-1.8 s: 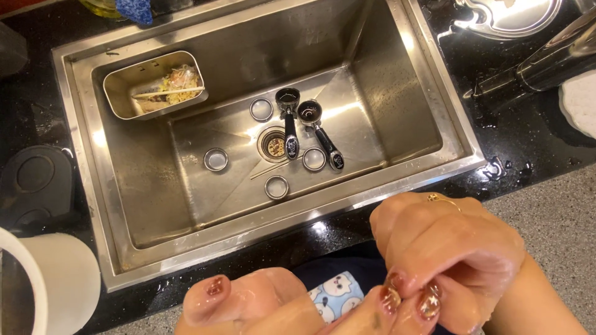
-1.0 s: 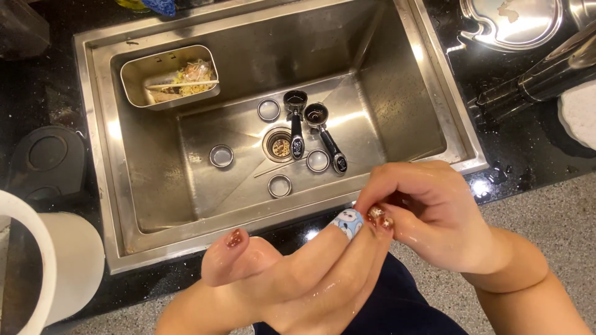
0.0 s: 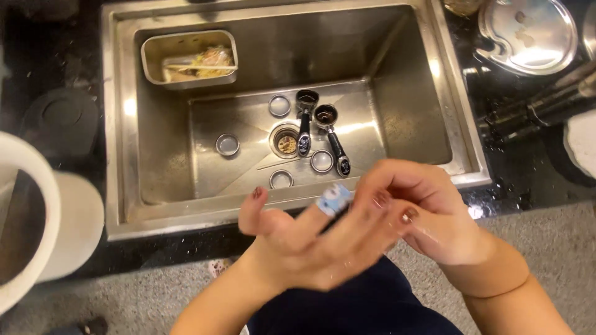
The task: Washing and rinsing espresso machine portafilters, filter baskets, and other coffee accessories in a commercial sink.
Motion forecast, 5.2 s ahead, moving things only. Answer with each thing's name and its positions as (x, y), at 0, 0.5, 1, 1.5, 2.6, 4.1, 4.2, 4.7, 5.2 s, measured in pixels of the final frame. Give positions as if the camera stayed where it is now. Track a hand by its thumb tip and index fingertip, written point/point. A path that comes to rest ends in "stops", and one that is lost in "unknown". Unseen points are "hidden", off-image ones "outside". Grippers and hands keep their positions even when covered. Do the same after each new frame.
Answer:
white knock box with dark bar: (37, 221) (37, 221) (63, 220) (276, 98) (108, 210) (17, 243) stops
black rubber tamping mat: (58, 126) (58, 126) (58, 126) (58, 126) (58, 126) (251, 114) (264, 110) (301, 88) (322, 90)
left hand: (372, 232)/(401, 216) outside outside (158, 196)/(188, 153) outside (240, 119)/(233, 112) (250, 119)/(247, 112) (286, 95)/(288, 88) (295, 72)/(304, 76)
right hand: (379, 210)/(363, 209) (152, 146)/(145, 148) (111, 172)/(118, 182) (328, 87)/(320, 95) (113, 164)/(122, 176) (286, 85)/(277, 68) (309, 13)/outside (316, 5)/outside (311, 75)/(313, 51)

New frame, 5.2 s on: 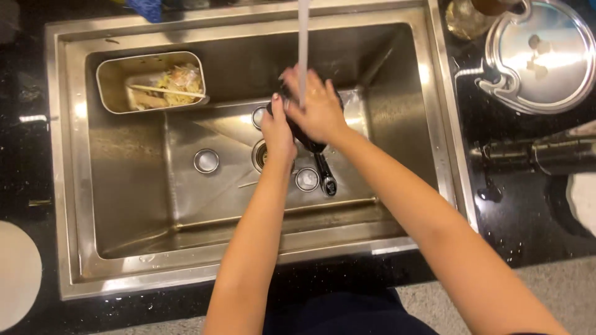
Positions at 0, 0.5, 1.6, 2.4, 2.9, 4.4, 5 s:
black rubber tamping mat: (307, 119) (338, 134) (307, 137) (305, 140) (298, 114) (282, 123) (232, 85)
left hand: (276, 101)/(287, 102) (314, 107)/(305, 109) (304, 122)/(288, 101) (270, 103)/(270, 115) (298, 116)/(276, 112) (279, 126)/(271, 119) (219, 94)/(212, 85)
right hand: (294, 104)/(296, 75) (338, 85)/(349, 100) (308, 102)/(302, 106) (302, 127)/(300, 120) (310, 114)/(315, 119) (297, 40)/(289, 41) (286, 46)/(268, 40)

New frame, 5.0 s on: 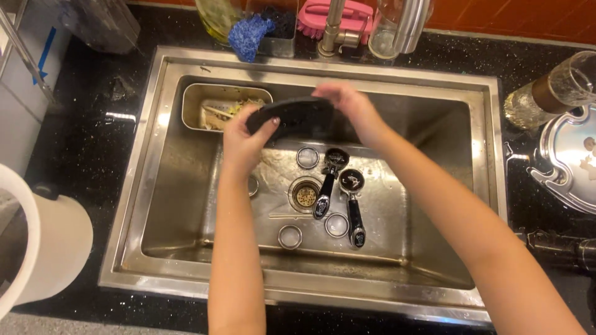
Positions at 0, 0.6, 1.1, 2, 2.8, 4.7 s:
black rubber tamping mat: (291, 117) (308, 129) (330, 103) (340, 163) (337, 146) hidden
left hand: (276, 122)/(271, 115) (262, 118)/(282, 110) (271, 112)/(282, 100) (314, 135)/(313, 139) (308, 147)/(315, 148) outside
right hand: (338, 95)/(323, 88) (325, 164)/(305, 137) (354, 106)/(357, 98) (346, 158)/(352, 152) (360, 136)/(367, 132) (264, 219)/(258, 215)

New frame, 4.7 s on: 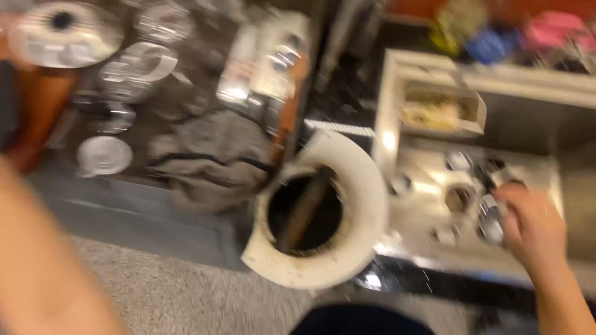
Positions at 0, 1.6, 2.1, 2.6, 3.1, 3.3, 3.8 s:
blue scrubbing cloth: (491, 47) (494, 53) (501, 161) (422, 155) (417, 152) (406, 146) (416, 152)
steel filter basket: (447, 234) (447, 234) (447, 234) (447, 234) (447, 234) (447, 234) (434, 223)
left hand: (33, 136)/(30, 131) (404, 264)/(411, 264) (487, 152)/(487, 151) (426, 146)/(425, 145) (435, 144)/(426, 141) (419, 135)/(422, 148) (428, 141)/(408, 139)
right hand: (508, 207)/(499, 202) (516, 58)/(521, 47) (523, 144)/(506, 149) (521, 170)/(509, 183) (508, 201)/(509, 206) (492, 229)/(491, 227) (445, 233)/(441, 230)

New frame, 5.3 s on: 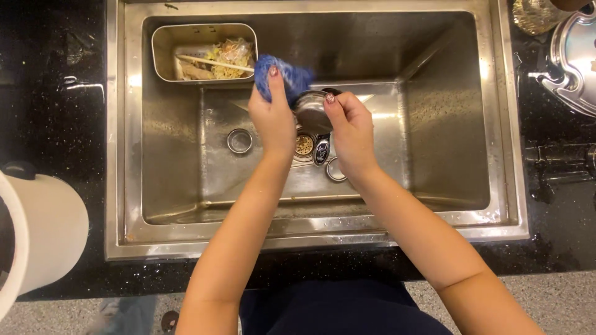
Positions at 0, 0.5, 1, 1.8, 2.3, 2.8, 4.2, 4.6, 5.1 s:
blue scrubbing cloth: (282, 79) (330, 108) (313, 76) (295, 87) (342, 114) (343, 116) (249, 89) (189, 97) (145, 92)
steel filter basket: (315, 112) (345, 121) (337, 103) (333, 91) (350, 108) (347, 99) (346, 158) (326, 184) (318, 184)
left hand: (280, 74)/(291, 82) (334, 119)/(351, 99) (336, 107)/(328, 70) (308, 87)/(314, 75) (350, 127)/(342, 96) (361, 125)/(314, 74) (257, 105)/(248, 106) (197, 103)/(193, 103) (175, 105)/(175, 105)
right hand: (331, 99)/(330, 113) (351, 88)/(334, 87) (355, 94)/(349, 92) (359, 69)/(343, 75) (363, 66)/(331, 74) (369, 71)/(337, 73) (342, 151)/(342, 146) (327, 176)/(328, 172) (243, 152)/(237, 144)

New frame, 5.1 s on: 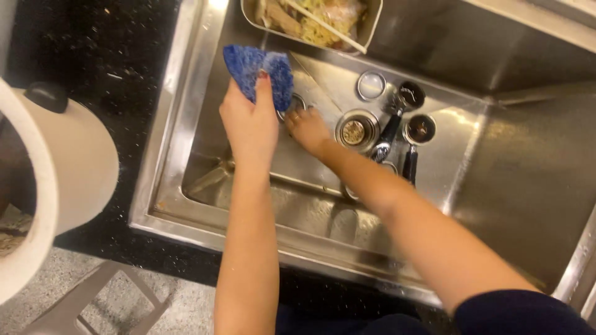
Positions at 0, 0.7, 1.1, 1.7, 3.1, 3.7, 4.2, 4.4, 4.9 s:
blue scrubbing cloth: (259, 73) (333, 99) (329, 91) (362, 121) outside stops
steel filter basket: (292, 106) (343, 76) (369, 143) (379, 168) (522, 24) (512, 36) (488, 95) (502, 87) (481, 109)
left hand: (262, 77)/(258, 75) (350, 113)/(333, 66) (333, 116)/(362, 91) (342, 122)/(375, 72) outside (442, 81)/(460, 83) (466, 80)/(472, 75) (474, 96)/(475, 86) (446, 84)/(476, 85)
right hand: (295, 133)/(290, 122) (353, 90)/(345, 91) (373, 138)/(368, 140) (407, 158)/(402, 150) outside outside (513, 59)/(504, 61) (530, 57)/(521, 57) (540, 57)/(516, 62)

